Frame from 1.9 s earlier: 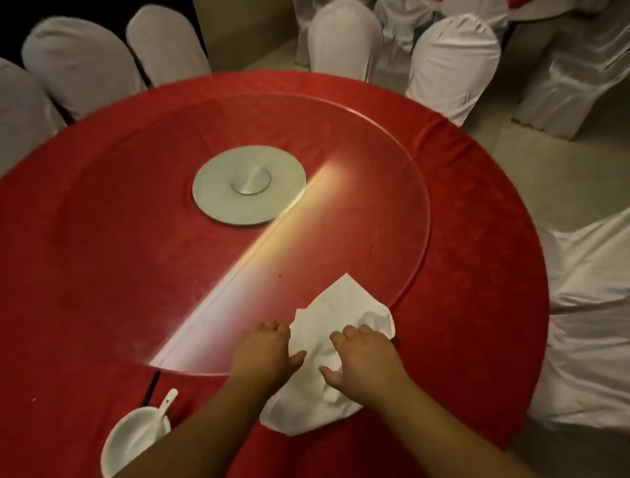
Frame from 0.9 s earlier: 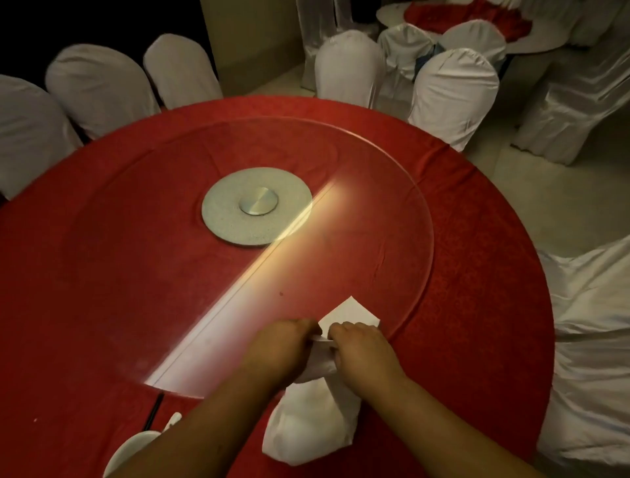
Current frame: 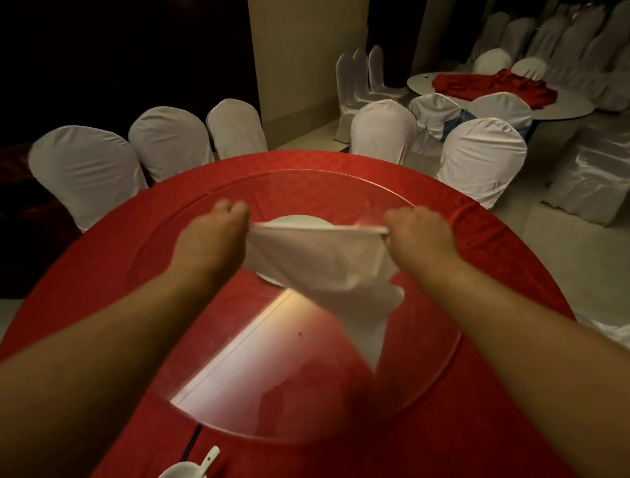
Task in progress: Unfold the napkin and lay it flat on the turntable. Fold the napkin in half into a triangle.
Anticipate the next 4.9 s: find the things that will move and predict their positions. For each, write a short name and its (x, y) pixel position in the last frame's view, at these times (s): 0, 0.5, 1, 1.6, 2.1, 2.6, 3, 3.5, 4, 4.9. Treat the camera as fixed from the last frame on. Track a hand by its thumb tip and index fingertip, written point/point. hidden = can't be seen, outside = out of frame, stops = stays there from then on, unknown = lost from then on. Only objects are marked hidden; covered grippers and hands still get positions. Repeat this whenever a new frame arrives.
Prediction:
white cloth napkin: (333, 271) (338, 256) (334, 341) (331, 341) (321, 350) (331, 329) (351, 315) (337, 305) (353, 313) (316, 305)
left hand: (236, 227)/(236, 223) (255, 299)/(262, 294) (270, 412)/(281, 402) (276, 418)/(272, 422) (270, 446)/(271, 413) (306, 370)/(295, 344) (326, 335)/(316, 314) (314, 315)/(306, 299) (265, 294)/(260, 300) (220, 332)/(209, 347)
right hand: (393, 231)/(393, 226) (437, 263)/(427, 256) (444, 378)/(439, 377) (290, 430)/(293, 416) (283, 433)/(289, 437) (345, 307)/(347, 311) (372, 269)/(376, 273) (359, 281)/(362, 272) (294, 331)/(304, 310) (406, 320)/(428, 329)

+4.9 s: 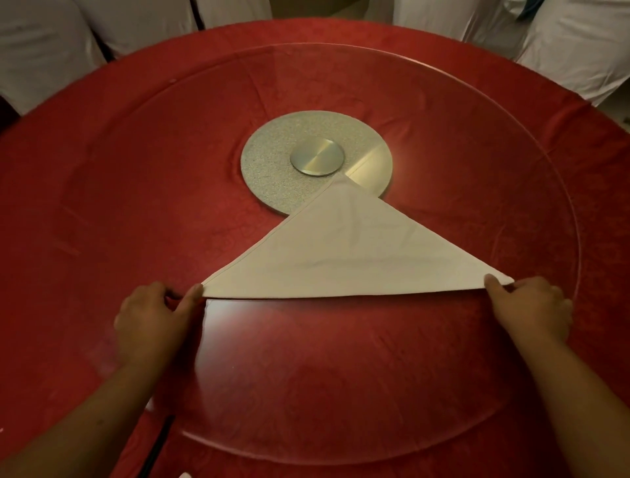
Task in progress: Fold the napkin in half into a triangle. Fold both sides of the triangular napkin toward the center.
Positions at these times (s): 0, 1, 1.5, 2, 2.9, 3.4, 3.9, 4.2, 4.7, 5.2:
white cloth napkin: (349, 249) (297, 260) (294, 257) (309, 266) (298, 273) (306, 256) (309, 287) (304, 294) (307, 302) (334, 306)
left hand: (196, 285)/(180, 306) (182, 295)/(187, 315) (203, 308)/(199, 325) (276, 342)/(268, 363) (263, 295)/(282, 301) (278, 269)/(273, 285) (244, 274)/(237, 283) (234, 289)/(225, 286) (253, 297)/(234, 311) (313, 355)/(295, 378)
right hand: (492, 279)/(524, 294) (214, 304)/(216, 301) (228, 322)/(232, 297) (289, 343)/(287, 326) (293, 262)/(305, 273) (290, 209)/(298, 211) (247, 264)/(258, 261) (258, 281)/(266, 252) (333, 261)/(343, 231) (321, 378)/(312, 347)

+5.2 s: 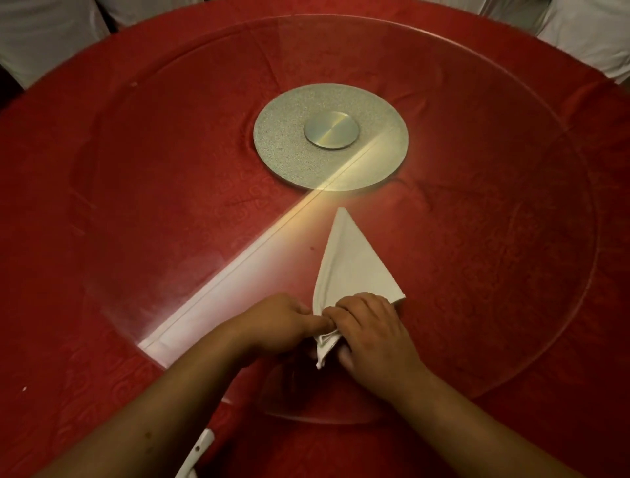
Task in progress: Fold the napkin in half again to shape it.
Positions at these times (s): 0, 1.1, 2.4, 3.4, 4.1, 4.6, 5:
white cloth napkin: (352, 274) (378, 269) (343, 284) (352, 288) (337, 290) (335, 296) (342, 301)
left hand: (333, 320)/(315, 342) (339, 301)/(352, 270) (305, 263)/(298, 239) (305, 268)/(301, 265) (290, 261)/(290, 259) (290, 260)/(292, 263) (306, 254)/(306, 259)
right hand: (339, 344)/(329, 314) (370, 320)/(368, 316) (334, 253)/(345, 225) (393, 275)/(397, 268) (388, 284)/(393, 285) (389, 294)/(400, 303) (385, 312)/(395, 314)

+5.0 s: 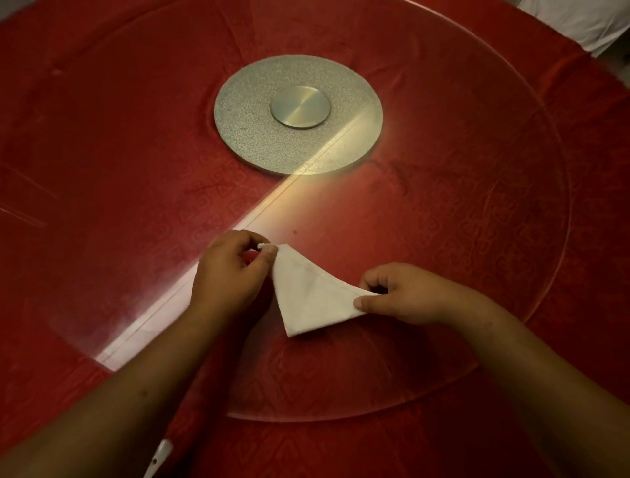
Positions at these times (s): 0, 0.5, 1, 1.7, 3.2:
white cloth napkin: (310, 294) (317, 294) (328, 289) (350, 271) (317, 461)
left hand: (271, 245)/(270, 250) (284, 238)/(278, 247) (305, 227)/(297, 235) (318, 247)/(303, 243) outside
right hand: (355, 303)/(366, 304) (358, 302)/(375, 307) (367, 305)/(390, 306) (390, 242)/(393, 229) (321, 401)/(345, 407)

